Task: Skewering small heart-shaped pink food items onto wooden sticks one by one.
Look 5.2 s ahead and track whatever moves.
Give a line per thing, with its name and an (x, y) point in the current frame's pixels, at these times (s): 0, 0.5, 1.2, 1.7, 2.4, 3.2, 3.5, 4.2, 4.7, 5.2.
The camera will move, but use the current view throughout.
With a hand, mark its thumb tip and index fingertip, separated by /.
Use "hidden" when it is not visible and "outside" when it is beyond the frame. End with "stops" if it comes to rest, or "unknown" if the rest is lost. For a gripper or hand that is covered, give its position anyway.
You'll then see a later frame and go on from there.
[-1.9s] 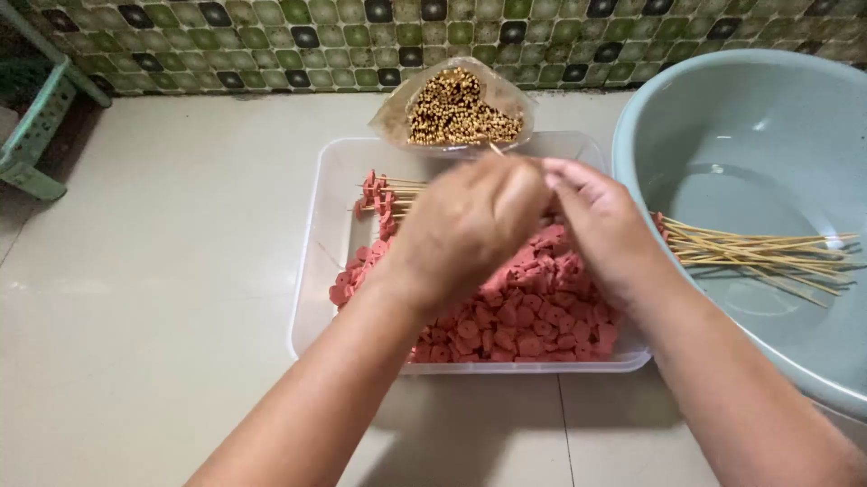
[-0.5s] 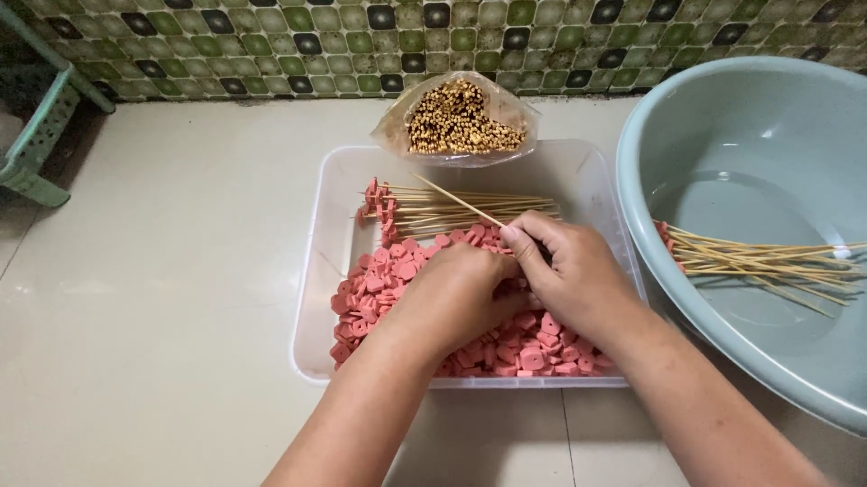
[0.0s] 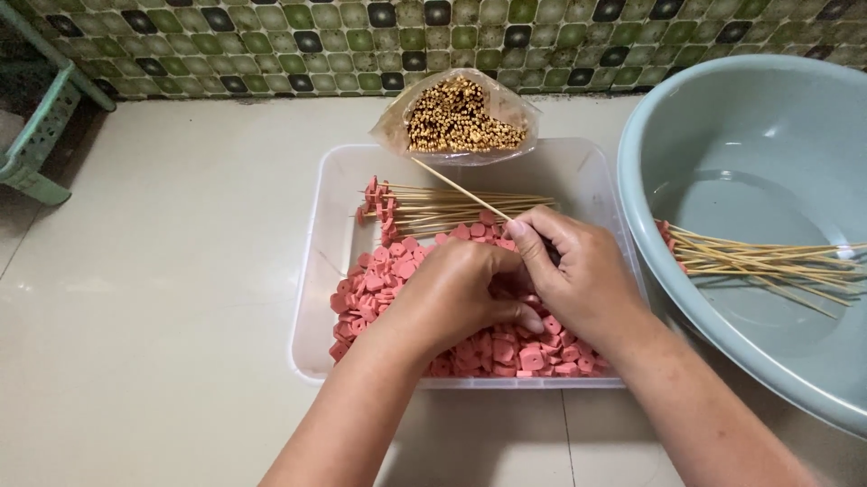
wooden skewer: (501, 215) (503, 212) (491, 206) (483, 216) (483, 220) (485, 218) (478, 218) hidden hidden hidden
pink heart-shaped food slice: hidden hidden (439, 193) (407, 179) (418, 185) hidden hidden hidden hidden hidden
left hand: (533, 333)/(528, 305) (540, 303)/(534, 295) (440, 197)/(445, 195) (401, 183)/(410, 183) (416, 192)/(417, 181) (421, 197)/(429, 175) (445, 229)/(461, 206) (382, 179)/(386, 187) (437, 185)/(429, 189) (462, 128)/(462, 128)
right hand: (515, 221)/(507, 247) (521, 220)/(508, 251) (527, 230)/(498, 206) (525, 240)/(491, 219) (527, 249)/(490, 223) (528, 243)/(492, 220) (522, 245)/(488, 224) (517, 250)/(499, 239) (517, 258)/(501, 253) (526, 263)/(514, 256)

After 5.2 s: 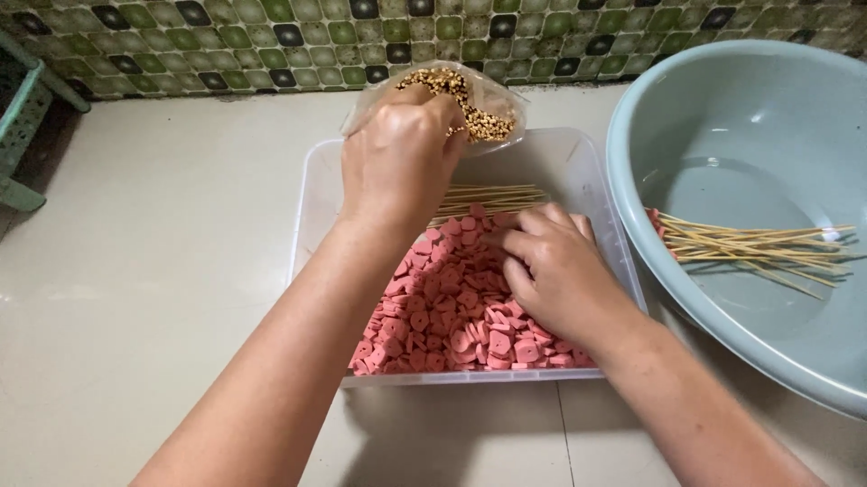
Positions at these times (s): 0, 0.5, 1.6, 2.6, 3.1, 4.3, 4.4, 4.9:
wooden skewer: hidden (524, 183) (527, 188) (493, 211) (486, 209) (471, 215) stops
left hand: (445, 127)/(445, 127) (497, 160)/(500, 162) (572, 326)/(548, 268) (502, 278)/(514, 266) (517, 282)/(512, 265) (387, 187)/(381, 160) (386, 189)/(378, 161) (401, 183)/(383, 161)
right hand: (514, 263)/(501, 256) (547, 172)/(508, 188) (548, 211)/(524, 211) (512, 232)/(515, 246) (510, 230)/(487, 213) (525, 250)/(483, 211) stops

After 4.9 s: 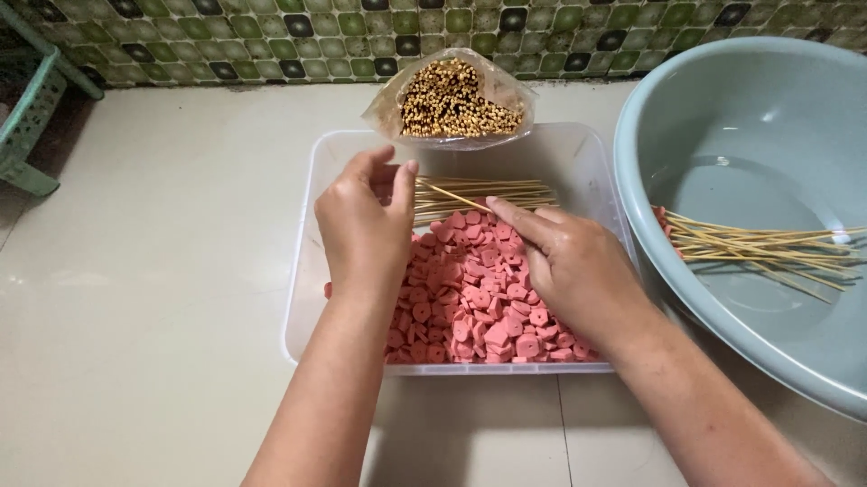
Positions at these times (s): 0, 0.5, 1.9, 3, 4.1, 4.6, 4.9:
left hand: (408, 174)/(390, 151) (413, 186)/(407, 176) (414, 214)/(417, 213) (419, 209)/(419, 207) (455, 139)/(446, 128) (425, 120)/(428, 130) (427, 116)/(431, 128)
right hand: (534, 244)/(493, 201) (529, 246)/(491, 208) (529, 248)/(486, 230) (530, 237)/(493, 206) (505, 267)/(512, 276) stops

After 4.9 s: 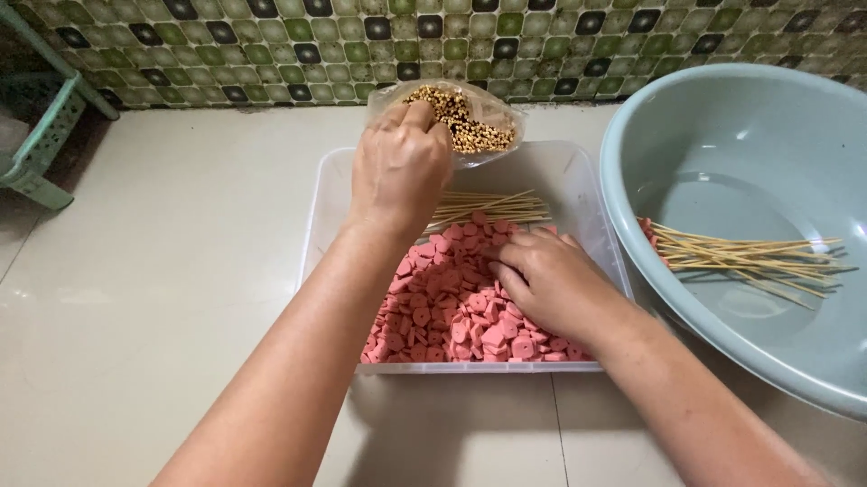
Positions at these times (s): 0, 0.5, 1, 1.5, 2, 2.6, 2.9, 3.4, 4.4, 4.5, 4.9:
wooden skewer: hidden hidden hidden hidden hidden hidden hidden hidden (488, 189) (493, 193) (514, 222)
left hand: (430, 133)/(434, 144) (457, 144)/(454, 148) (465, 143)/(461, 140) (479, 152)/(468, 151) (466, 151)/(464, 148) (472, 148)/(463, 155) (478, 150)/(468, 159) (494, 165)/(499, 167) (499, 227)/(492, 233) (512, 236)/(513, 240) (555, 311)/(552, 298)
right hand: (501, 271)/(511, 283) (504, 272)/(514, 281) (502, 272)/(512, 284) (503, 271)/(513, 283) (504, 276)/(513, 284) (500, 276)/(500, 277) (497, 273)/(493, 269) (498, 271)/(501, 281) (485, 170)/(496, 187) (483, 167)/(491, 183) (496, 153)/(489, 180)

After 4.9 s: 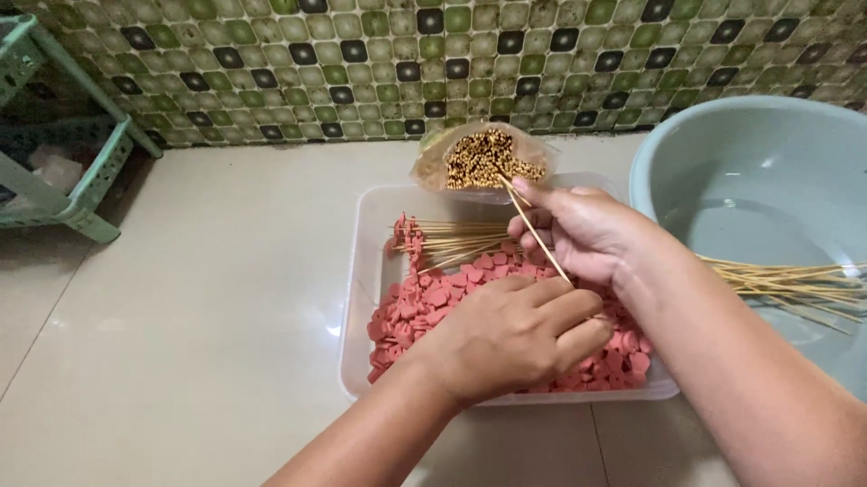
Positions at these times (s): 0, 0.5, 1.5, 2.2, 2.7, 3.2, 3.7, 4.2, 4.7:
wooden skewer: (545, 248) (582, 275) (528, 283) (512, 263) (515, 250) (508, 249) (508, 251) (506, 251) (490, 240)
pink heart-shaped food slice: hidden hidden hidden hidden hidden (448, 227) (462, 228) (470, 230) hidden
left hand: (592, 334)/(588, 321) (541, 335)/(536, 318) (485, 304)/(501, 296) (488, 294)/(496, 280) (458, 246)/(458, 232) (445, 227)/(441, 210) (460, 237)/(457, 211) (473, 250)/(468, 231) (435, 217)/(434, 227)
right hand: (523, 182)/(516, 207) (541, 220)/(526, 238) (544, 304)/(503, 298) (543, 279)/(509, 264) (548, 274)/(513, 250) (550, 278)/(510, 255) (551, 279)/(512, 258) (551, 281)/(511, 258) (550, 267)/(527, 240)

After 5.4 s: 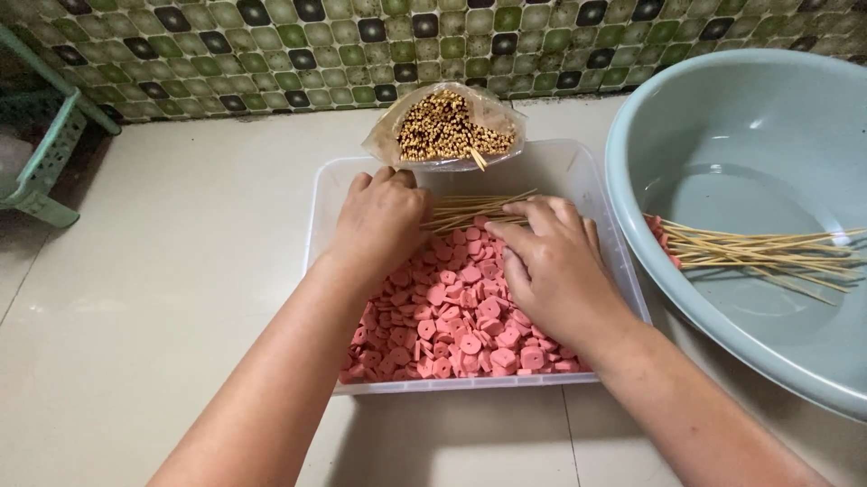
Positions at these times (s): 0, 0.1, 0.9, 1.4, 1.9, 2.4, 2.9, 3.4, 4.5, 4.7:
wooden skewer: hidden hidden hidden hidden hidden hidden (489, 216) (488, 221) (466, 213) (535, 178)
left hand: (420, 228)/(417, 211) (422, 220)/(411, 210) (410, 212)/(408, 214) (397, 194)/(399, 204) (471, 146)/(463, 140) (478, 164)/(469, 168) (517, 259)/(509, 271) (496, 261)/(493, 273) (478, 313)/(471, 274) (464, 300)/(464, 270)
right hand: (510, 251)/(490, 232) (509, 252)/(489, 233) (506, 259)/(491, 247) (503, 264)/(489, 253) (500, 271)/(488, 263) (498, 270)/(492, 258) (521, 188)/(483, 190) (486, 242)/(485, 228) (449, 282)/(461, 270) (463, 256)/(475, 246)

